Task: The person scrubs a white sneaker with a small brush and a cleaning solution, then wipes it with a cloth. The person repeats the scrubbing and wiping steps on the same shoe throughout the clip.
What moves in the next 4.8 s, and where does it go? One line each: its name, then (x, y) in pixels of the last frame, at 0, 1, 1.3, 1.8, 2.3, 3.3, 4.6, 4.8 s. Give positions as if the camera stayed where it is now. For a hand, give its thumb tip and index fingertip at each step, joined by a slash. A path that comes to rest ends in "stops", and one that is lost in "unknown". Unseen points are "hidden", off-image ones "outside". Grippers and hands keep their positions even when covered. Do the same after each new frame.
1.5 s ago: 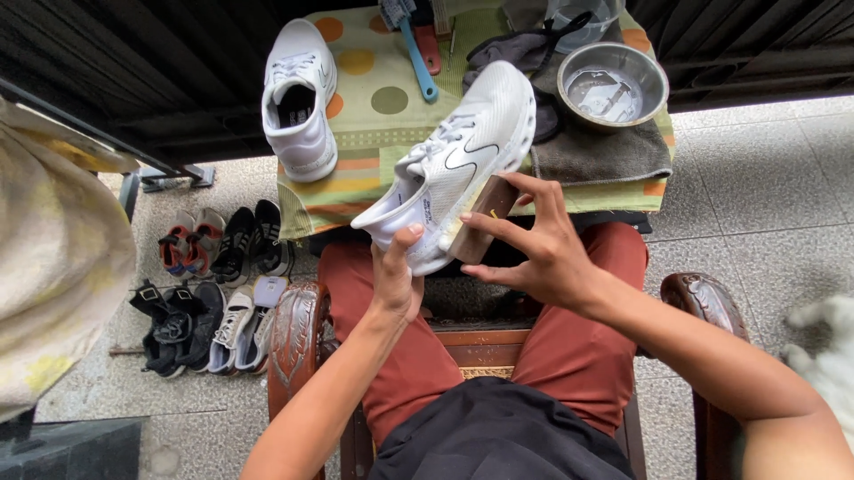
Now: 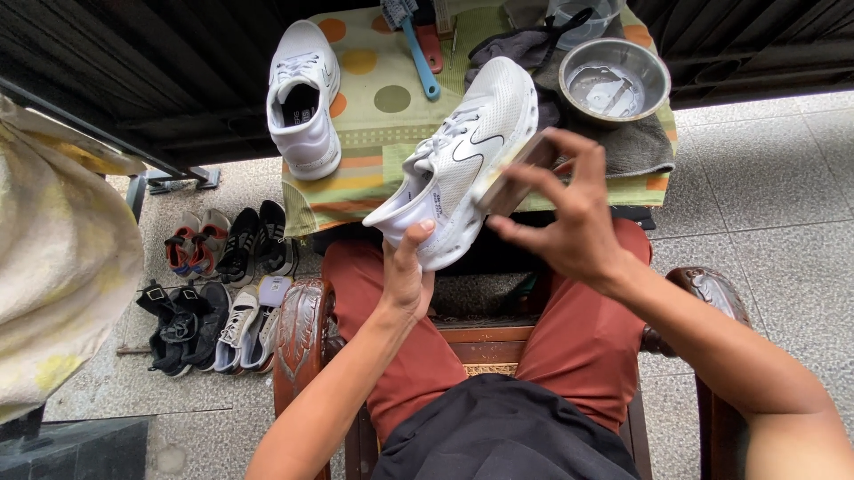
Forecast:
white sneaker: (462, 160) (464, 167) (462, 164) (466, 167) (460, 182) (454, 207) stops
wooden block scrub brush: (515, 173) (474, 234) (476, 230) (471, 246) (523, 186) (567, 151) (505, 207) (494, 224)
left hand: (435, 214)/(423, 179) (443, 218)/(425, 188) (443, 219)/(420, 187) (439, 225)/(419, 191) (430, 225)/(415, 190) (404, 248)/(403, 210) (413, 242)/(410, 215) (411, 236)/(408, 215)
right hand: (495, 218)/(507, 168) (462, 281)/(464, 229) (466, 269)/(469, 218) (457, 294)/(457, 244) (498, 230)/(515, 182) (545, 183)/(565, 132) (486, 251)/(496, 203) (467, 264)/(478, 218)

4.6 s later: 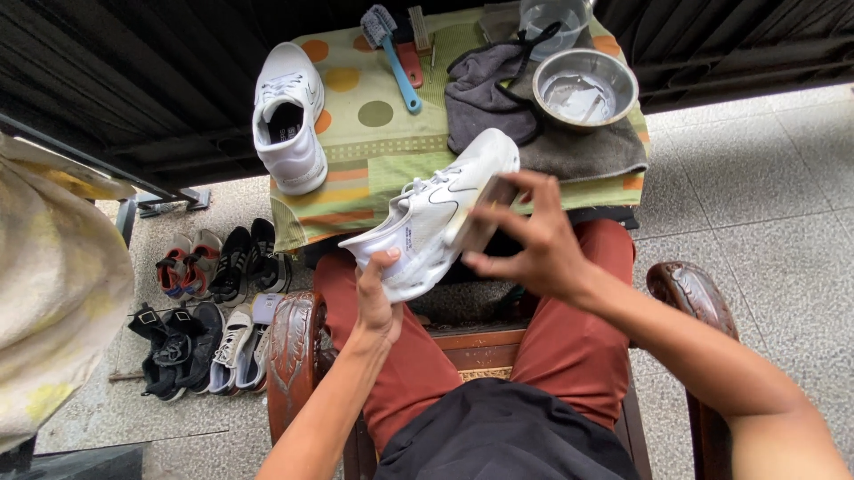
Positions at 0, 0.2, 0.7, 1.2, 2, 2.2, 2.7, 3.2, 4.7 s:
white sneaker: (435, 216) (430, 213) (422, 226) (427, 219) (416, 218) (419, 215) (434, 206) (427, 171) (421, 162)
wooden block scrub brush: (483, 213) (472, 230) (407, 92) (389, 129) stops
gray microfiber cloth with green underside: (488, 93) (488, 93) (488, 93) (488, 93) (469, 132) (451, 188) (514, 113) (426, 274) (417, 326)
left hand: (397, 251)/(395, 225) (395, 246)/(392, 226) (384, 254)/(398, 233) (385, 253)/(394, 231) (368, 261)/(382, 218) (379, 252)/(377, 217) (388, 269)/(379, 231) (395, 237)/(373, 209) (368, 242)/(378, 209)
right hand: (467, 256)/(473, 210) (449, 270)/(456, 225) (433, 51)/(402, 86) (403, 73)/(411, 59) (471, 91)/(492, 77) (464, 168)/(493, 160) (506, 70)/(524, 58) (420, 275)/(425, 254) (423, 269)/(423, 284)

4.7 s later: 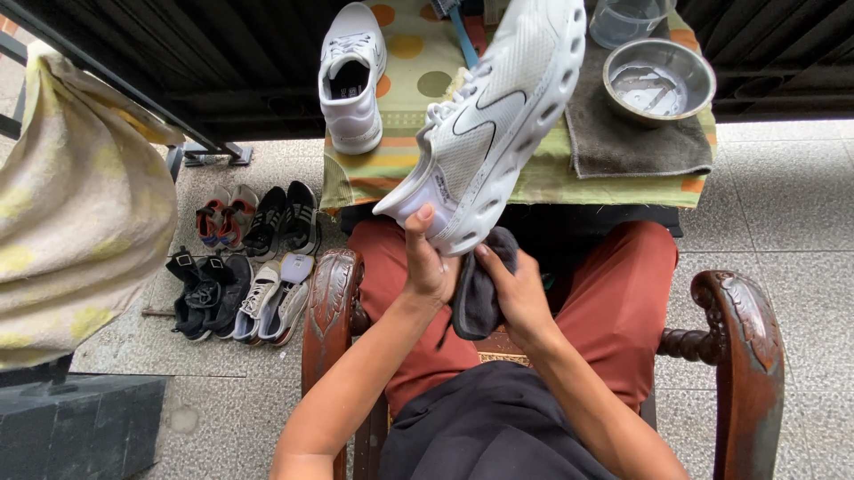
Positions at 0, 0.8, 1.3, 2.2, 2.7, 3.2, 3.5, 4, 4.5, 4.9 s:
white sneaker: (491, 127) (463, 113) (488, 129) (503, 141) (486, 138) (493, 150) (493, 152) (491, 147) (479, 139) (477, 143)
gray microfiber cloth with green underside: (480, 283) (473, 256) (540, 191) (517, 228) (513, 215) (594, 37) (594, 57) (550, 178) (452, 267) (552, 138)
left hand: (428, 200)/(437, 171) (466, 197)/(444, 179) (470, 201)/(449, 165) (463, 197)/(445, 165) (440, 189)/(437, 162) (441, 205)/(442, 170) (440, 206)/(436, 168) (445, 197)/(437, 168) stops
right hand: (477, 235)/(473, 250) (465, 262)/(459, 242) (520, 194)/(527, 176) (509, 244)/(499, 217) (496, 227)/(493, 204) (588, 28)/(591, 23) (583, 48)/(592, 62) (533, 180)/(544, 168) (442, 283)/(441, 263) (553, 132)/(558, 114)

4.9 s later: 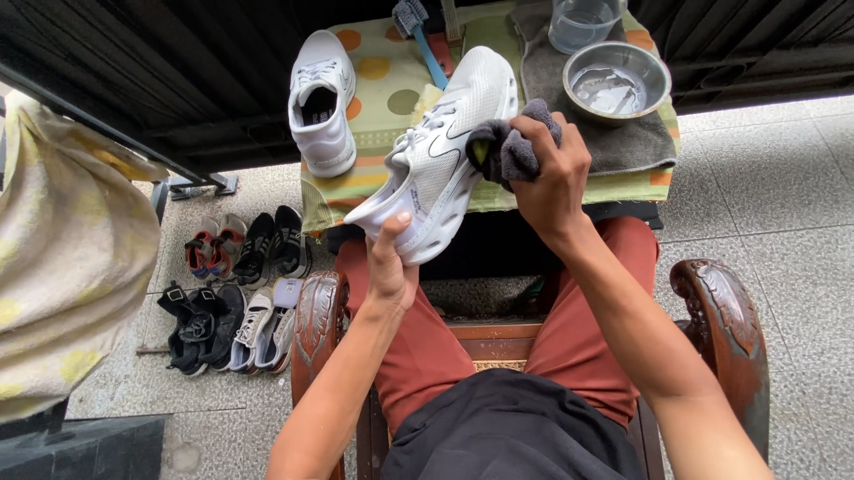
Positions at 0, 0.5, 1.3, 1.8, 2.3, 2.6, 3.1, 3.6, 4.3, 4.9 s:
white sneaker: (440, 157) (420, 147) (364, 136) (380, 139) (395, 142) (399, 138) (418, 157) (446, 177) stops
wooden block scrub brush: (427, 101) hidden hidden outside (604, 71) (610, 64) (611, 64) (586, 105) (588, 111) (577, 119)
gray microfiber cloth with green underside: (510, 147) (418, 285) (512, 72) stops
left hand: (409, 213)/(396, 181) (386, 193)/(376, 170) (316, 210)/(340, 184) (325, 213)/(347, 180) (336, 213)/(350, 182) (339, 208)/(343, 160) (349, 205)/(350, 159) (370, 199)/(374, 162) (374, 210)/(374, 170) (380, 213)/(377, 183)
right hand: (509, 142)/(510, 124) (407, 313)/(401, 289) (447, 99)/(428, 64) outside (616, 88)/(616, 66) (623, 83)/(624, 52) (595, 72)/(617, 40) (566, 124)/(593, 75) (566, 127)/(583, 89) (561, 135)/(579, 96)

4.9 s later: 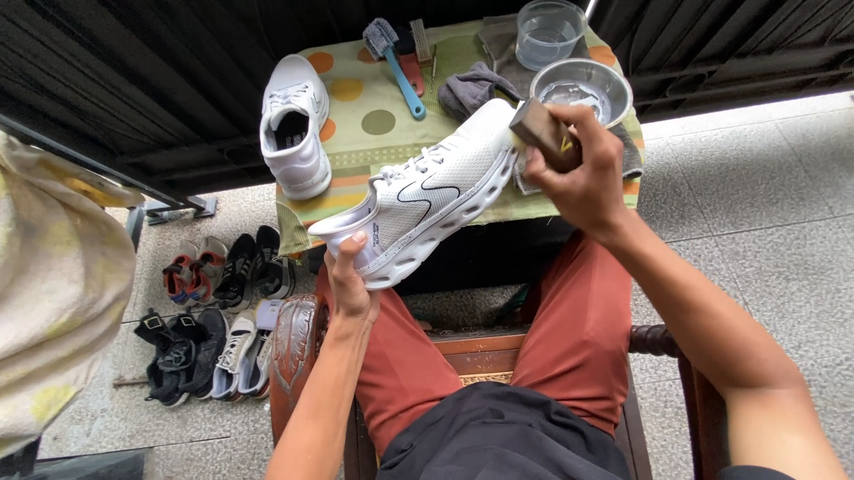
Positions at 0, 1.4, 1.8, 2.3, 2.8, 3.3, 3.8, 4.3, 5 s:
white sneaker: (424, 200) (444, 190) (449, 169) (446, 170) (450, 173) (444, 168) (445, 169) (451, 169) (454, 188)
wooden block scrub brush: (544, 135) (542, 151) (512, 182) (509, 182) (527, 147) (508, 170) (476, 210) (474, 224) (495, 213)
left hand: (359, 231)/(356, 201) (396, 219)/(394, 180) (405, 209)/(400, 179) (408, 222)/(409, 182) (420, 222)/(421, 191) (415, 223)/(421, 191) (416, 221)/(418, 192) (420, 218)/(417, 187) (424, 240)/(425, 207)
right hand: (532, 150)/(547, 113) (528, 158)/(550, 133) (494, 193)/(516, 166) (493, 190)/(511, 168) (511, 158)/(535, 134) (496, 182)/(513, 155) (463, 229)/(477, 200) (456, 242)/(472, 210) (482, 222)/(499, 201)

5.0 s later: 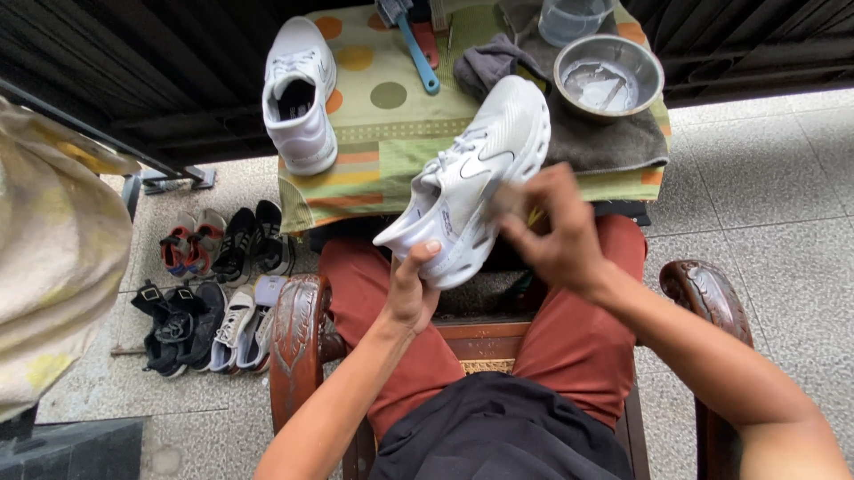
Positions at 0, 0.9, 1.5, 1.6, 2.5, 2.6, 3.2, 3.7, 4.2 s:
white sneaker: (472, 181) (463, 169) (464, 164) (467, 166) (481, 154) (470, 146) (472, 157) (476, 168) (459, 185)
wooden block scrub brush: (515, 209) (504, 210) (483, 258) (459, 278) (457, 276) (485, 254) (485, 252) (479, 259) (529, 193)
left hand: (438, 238)/(439, 200) (441, 229)/(433, 193) (439, 229)/(432, 197) (444, 228)/(439, 199) (448, 224)/(445, 198) (435, 219)/(429, 189) (428, 218)/(429, 187) (442, 219)/(434, 188) (412, 228)/(415, 203)
right hand: (501, 219)/(521, 196) (491, 223)/(508, 196) (469, 271)/(477, 241) (460, 296)/(464, 266) (465, 293)/(461, 276) (486, 266)/(485, 240) (478, 267)/(482, 240) (468, 276)/(472, 243) (509, 207)/(530, 187)

